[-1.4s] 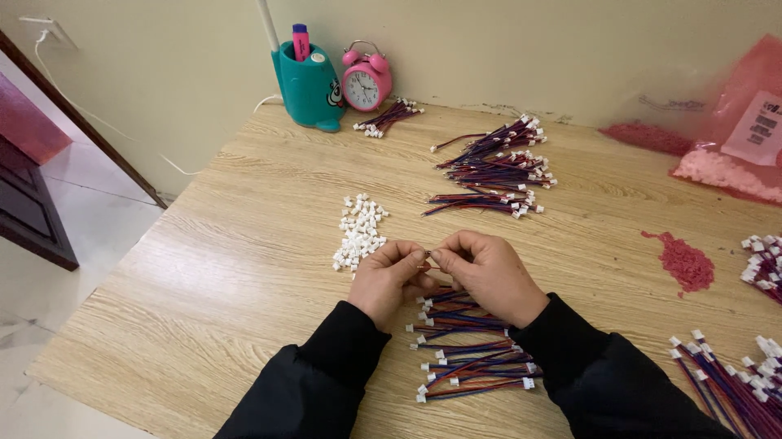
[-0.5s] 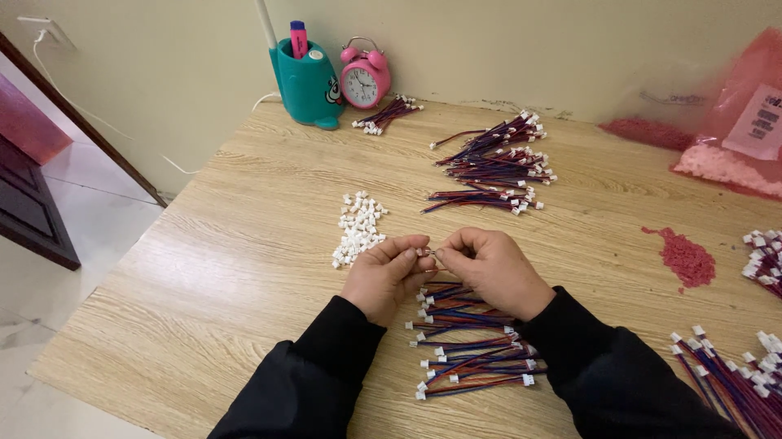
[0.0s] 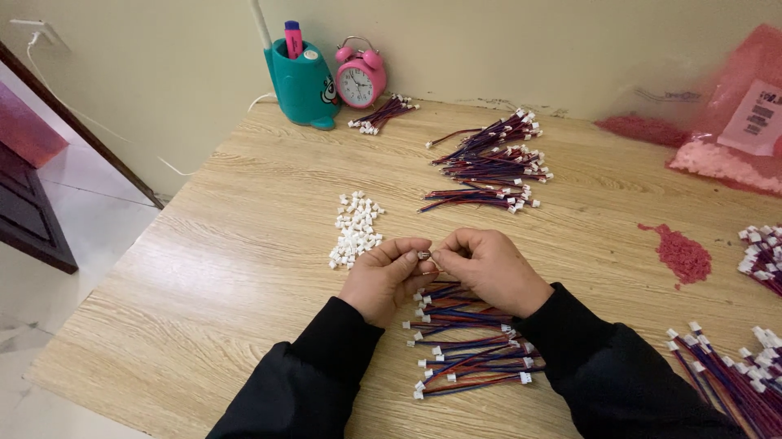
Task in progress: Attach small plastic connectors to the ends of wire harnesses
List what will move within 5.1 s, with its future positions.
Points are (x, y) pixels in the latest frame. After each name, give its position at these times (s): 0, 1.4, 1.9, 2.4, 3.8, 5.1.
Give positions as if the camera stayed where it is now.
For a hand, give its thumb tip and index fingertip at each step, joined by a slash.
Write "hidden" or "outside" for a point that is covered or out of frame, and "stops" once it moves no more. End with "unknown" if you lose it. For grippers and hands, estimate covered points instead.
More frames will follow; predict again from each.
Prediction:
red and blue wire harness: (436, 265) (434, 267) (431, 267) (432, 254) (440, 260) (457, 286)
left hand: (415, 256)/(425, 245) (422, 261)/(424, 245) (426, 264)/(426, 247) (418, 252)/(419, 234) (421, 258)/(420, 239) (458, 302)/(463, 268)
right hand: (439, 255)/(439, 260) (435, 260)/(439, 267) (432, 264)/(435, 270) (429, 252)/(428, 245) (430, 257)/(437, 264) (491, 192)/(496, 193)

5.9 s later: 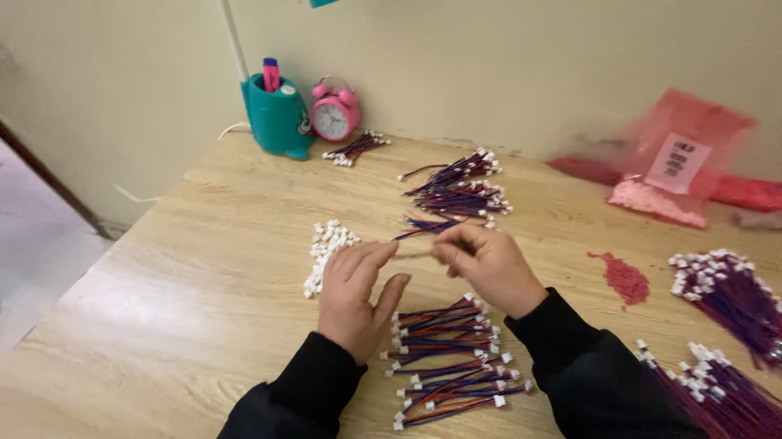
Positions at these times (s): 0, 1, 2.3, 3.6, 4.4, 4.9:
red and blue wire harness: (423, 255) (420, 258) (412, 269) (415, 278) stops
left hand: (405, 272)/(396, 248) (382, 271)/(386, 271) (394, 270)/(398, 270) (394, 270)/(397, 272) (394, 274)/(397, 277) (397, 276)/(399, 279)
right hand: (434, 250)/(435, 249) (457, 238)/(452, 232) (419, 268)/(417, 274) (418, 278)/(415, 281) stops

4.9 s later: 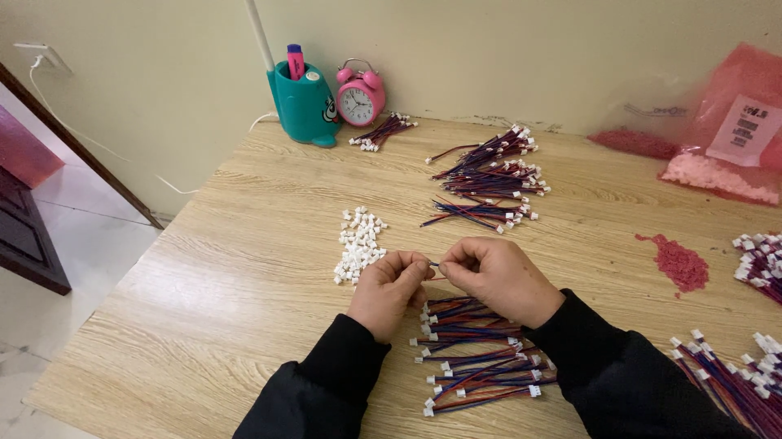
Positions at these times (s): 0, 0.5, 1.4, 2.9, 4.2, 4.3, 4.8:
small white plastic connector: hidden hidden hidden (349, 267) (420, 267) stops
left hand: (424, 262)/(427, 265) (423, 259)/(429, 266) (421, 261)/(427, 265) (351, 275)/(349, 262) (416, 270)/(415, 262) stops

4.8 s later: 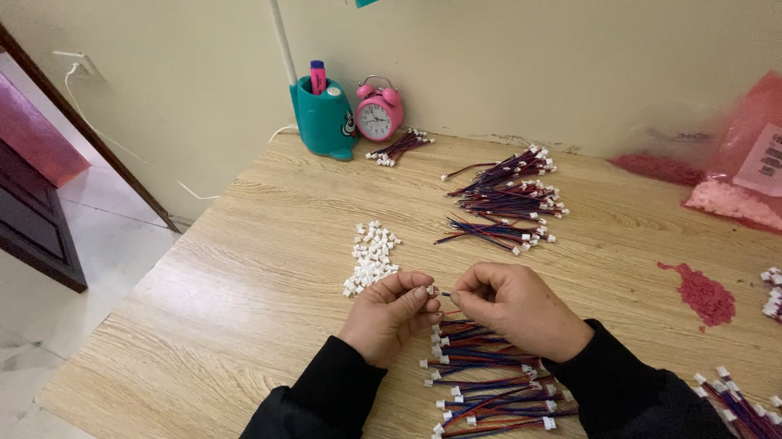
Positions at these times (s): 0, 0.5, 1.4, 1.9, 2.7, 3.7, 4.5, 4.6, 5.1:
right hand: (453, 297)/(460, 305) (454, 300)/(457, 303) (457, 303)/(459, 307) (456, 304)/(461, 307) (455, 303)/(460, 306) (448, 305)/(453, 308) (444, 300)/(438, 297) (434, 305)/(432, 302) (448, 301)/(457, 304)

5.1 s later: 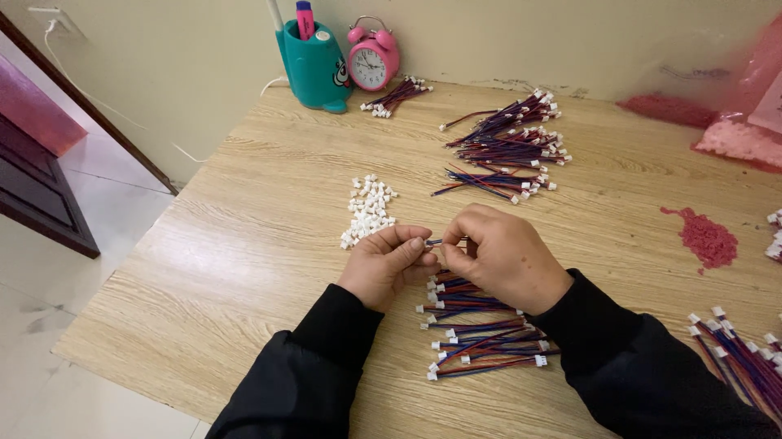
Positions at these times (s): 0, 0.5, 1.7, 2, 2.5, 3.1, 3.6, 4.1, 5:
red and blue wire harness: (447, 244) (448, 246) (475, 265) (475, 265) (471, 265) (468, 269) (468, 269) (468, 269) hidden
red and blue wire harness: hidden hidden hidden (474, 181) (473, 180) (463, 180) (429, 237) (453, 213) (435, 229)
left hand: (422, 242)/(427, 235) (423, 243)/(429, 238) (448, 266)/(451, 257) (446, 263)/(449, 259) (443, 260)/(449, 257) (421, 234)/(417, 210) (430, 242)/(433, 236) (411, 232)/(417, 232) (412, 228)/(420, 225)
right hand: (444, 248)/(452, 251) (447, 250)/(458, 251) (540, 175)/(540, 166) (502, 190)/(507, 189) (497, 172)/(499, 172) (483, 187)/(484, 166) (439, 237)/(433, 219) (495, 197)/(492, 178) (447, 230)/(444, 234)

